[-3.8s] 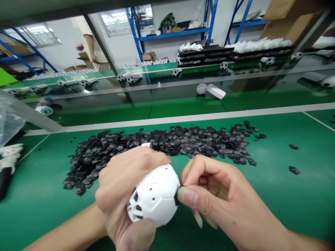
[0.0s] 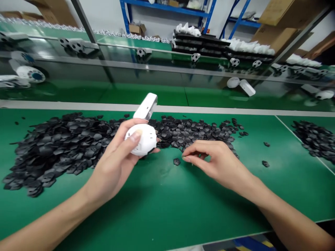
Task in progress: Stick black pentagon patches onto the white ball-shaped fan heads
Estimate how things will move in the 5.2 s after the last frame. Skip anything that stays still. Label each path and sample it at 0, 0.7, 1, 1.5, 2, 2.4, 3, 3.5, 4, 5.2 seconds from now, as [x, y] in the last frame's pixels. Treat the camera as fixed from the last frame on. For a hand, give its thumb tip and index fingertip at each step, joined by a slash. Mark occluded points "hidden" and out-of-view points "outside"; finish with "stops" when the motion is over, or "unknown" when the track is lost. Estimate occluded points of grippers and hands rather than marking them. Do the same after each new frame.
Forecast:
white ball-head handheld fan: [142, 131] [133, 130] [133, 131] [135, 135] [142, 136] [143, 144] [154, 154] [137, 138] [136, 125] [170, 139]
black pentagon patch: [177, 162] [178, 162] [177, 163] [175, 147] [167, 157] [154, 170] [135, 160] [120, 152] [129, 144] hidden
black pentagon patch: hidden hidden hidden hidden hidden hidden hidden [193, 153] [186, 165] [167, 161]
left hand: [145, 130]/[148, 124] [135, 127]/[143, 122] [136, 128]/[144, 124] [137, 130]/[146, 129] [147, 153]/[150, 143] [168, 170]/[150, 152] [172, 183]/[156, 167] [130, 132]/[132, 126] [134, 132]/[150, 123] [175, 162]/[168, 142]
right hand: [186, 155]/[183, 159] [181, 161]/[178, 160] [178, 163]/[178, 163] [170, 155]/[170, 150] [160, 173]/[168, 159] [152, 177]/[160, 174] [145, 226]/[139, 144] [198, 149]/[197, 151] [196, 168]/[192, 172] [162, 169]/[167, 159]

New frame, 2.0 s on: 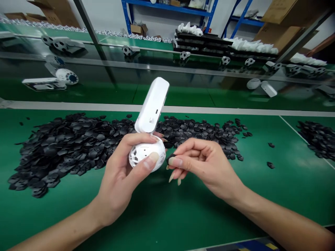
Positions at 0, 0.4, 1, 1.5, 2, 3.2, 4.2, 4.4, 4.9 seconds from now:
white ball-head handheld fan: [149, 138] [150, 146] [162, 157] [143, 140] [142, 126] [176, 141] [182, 164] [167, 169] [179, 107]
black pentagon patch: [172, 159] [159, 171] [139, 161] [124, 154] [134, 145] hidden hidden hidden hidden
black pentagon patch: hidden hidden hidden [196, 153] [191, 167] [172, 163] hidden hidden [175, 136]
left hand: [151, 154]/[155, 144] [173, 172]/[155, 154] [177, 185]/[161, 169] [135, 133]/[136, 127] [139, 133]/[154, 124] [180, 164]/[171, 142] [169, 169]/[165, 150] [163, 172]/[159, 145] [194, 114]/[183, 121]
right hand: [166, 175]/[173, 160] [157, 179]/[165, 176] [152, 230]/[143, 145] [201, 150]/[200, 152] [201, 170]/[197, 174] [167, 171]/[171, 161] [165, 208]/[148, 143] [157, 202]/[144, 149] [180, 128]/[171, 116]

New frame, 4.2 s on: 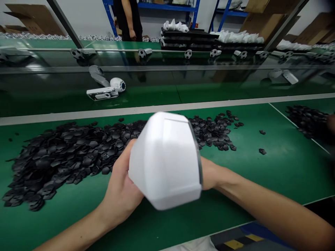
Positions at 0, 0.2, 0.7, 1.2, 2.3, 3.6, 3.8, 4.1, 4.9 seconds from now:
white ball-head handheld fan: [165, 160] [151, 167] [162, 107] [239, 79] stops
white ball-head handheld fan: [109, 89] [109, 89] [109, 89] [128, 84] [142, 139] [164, 145] [167, 144] [169, 144] [167, 149]
black pentagon patch: hidden hidden hidden hidden [184, 137] [185, 134] [186, 136] [184, 137] [173, 139]
left hand: [161, 167]/[156, 149] [156, 171]/[151, 145] [179, 112]/[173, 119] [147, 80]/[141, 75] [149, 120]/[142, 107] [174, 123]/[170, 117] [172, 123]/[170, 119] [174, 129]/[172, 120] [197, 146]/[182, 135]
right hand: [152, 204]/[137, 145] [145, 199]/[134, 151] [165, 126]/[160, 116] [197, 112]/[191, 108] [185, 134]/[187, 135] [177, 141]/[185, 140] [181, 142]/[188, 140] [178, 148]/[190, 141] [171, 169]/[158, 122]

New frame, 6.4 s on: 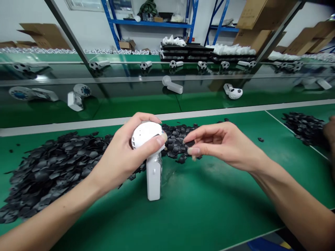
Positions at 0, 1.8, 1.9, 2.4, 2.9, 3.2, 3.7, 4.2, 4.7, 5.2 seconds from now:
white ball-head handheld fan: [150, 152] [138, 153] [131, 148] [154, 155] [147, 156] [137, 118] [152, 132] [157, 141] [158, 138] [154, 136]
black pentagon patch: [189, 144] [135, 139] [138, 146] [166, 163] [152, 170] [134, 138] hidden hidden hidden hidden
black pentagon patch: hidden hidden hidden [200, 155] [201, 152] [203, 138] [178, 141] [171, 150] [170, 147] [165, 150]
left hand: [168, 134]/[157, 126] [159, 136]/[141, 126] [162, 140]/[139, 125] [165, 139]/[171, 140] [157, 148]/[160, 157] [129, 125]/[145, 119] [156, 123]/[163, 122] [166, 130]/[168, 130] [170, 135]/[168, 130] [174, 149]/[162, 128]
right hand: [184, 155]/[183, 149] [191, 134]/[197, 137] [203, 145]/[204, 148] [203, 156]/[202, 154] [198, 153]/[201, 155] [204, 135]/[194, 140] [176, 138]/[175, 143] [171, 149]/[170, 151] [174, 147]/[167, 149] [181, 148]/[173, 136]

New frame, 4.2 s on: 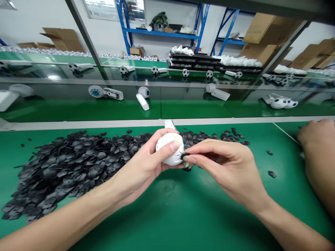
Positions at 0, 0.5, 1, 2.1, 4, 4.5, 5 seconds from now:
white ball-head handheld fan: [170, 146] [171, 143] [166, 141] [148, 117] [165, 132] [153, 126] [151, 124]
black pentagon patch: [185, 156] [183, 153] [177, 156] [157, 125] hidden hidden hidden
black pentagon patch: hidden hidden hidden [186, 169] [175, 150] hidden hidden
left hand: [180, 136]/[181, 136] [185, 141]/[179, 135] [187, 156]/[175, 133] [159, 107]/[150, 107] [184, 149]/[177, 141] [172, 135]/[165, 131] [166, 131]/[160, 127]
right hand: [184, 155]/[184, 157] [187, 153]/[180, 156] [196, 155]/[189, 143] [188, 167]/[190, 169] [187, 155]/[179, 153] unknown

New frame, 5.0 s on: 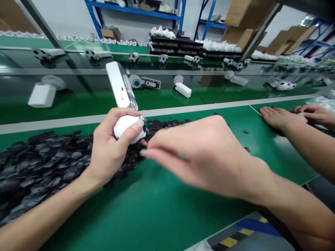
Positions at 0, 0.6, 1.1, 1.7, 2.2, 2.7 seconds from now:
white ball-head handheld fan: [127, 115] [147, 122] [124, 103] [140, 115] [148, 112] [136, 114]
black pentagon patch: hidden hidden [177, 152] [172, 136] [160, 136] hidden
left hand: [144, 121]/[138, 118] [164, 141]/[163, 134] [115, 90]/[124, 73] [160, 136]/[156, 117] [167, 146]/[163, 121] [163, 137]/[155, 132]
right hand: [153, 145]/[165, 147] [146, 153]/[145, 119] [182, 152]/[181, 153] [171, 139]/[172, 143] [149, 137]/[167, 140] [155, 140]/[153, 130]

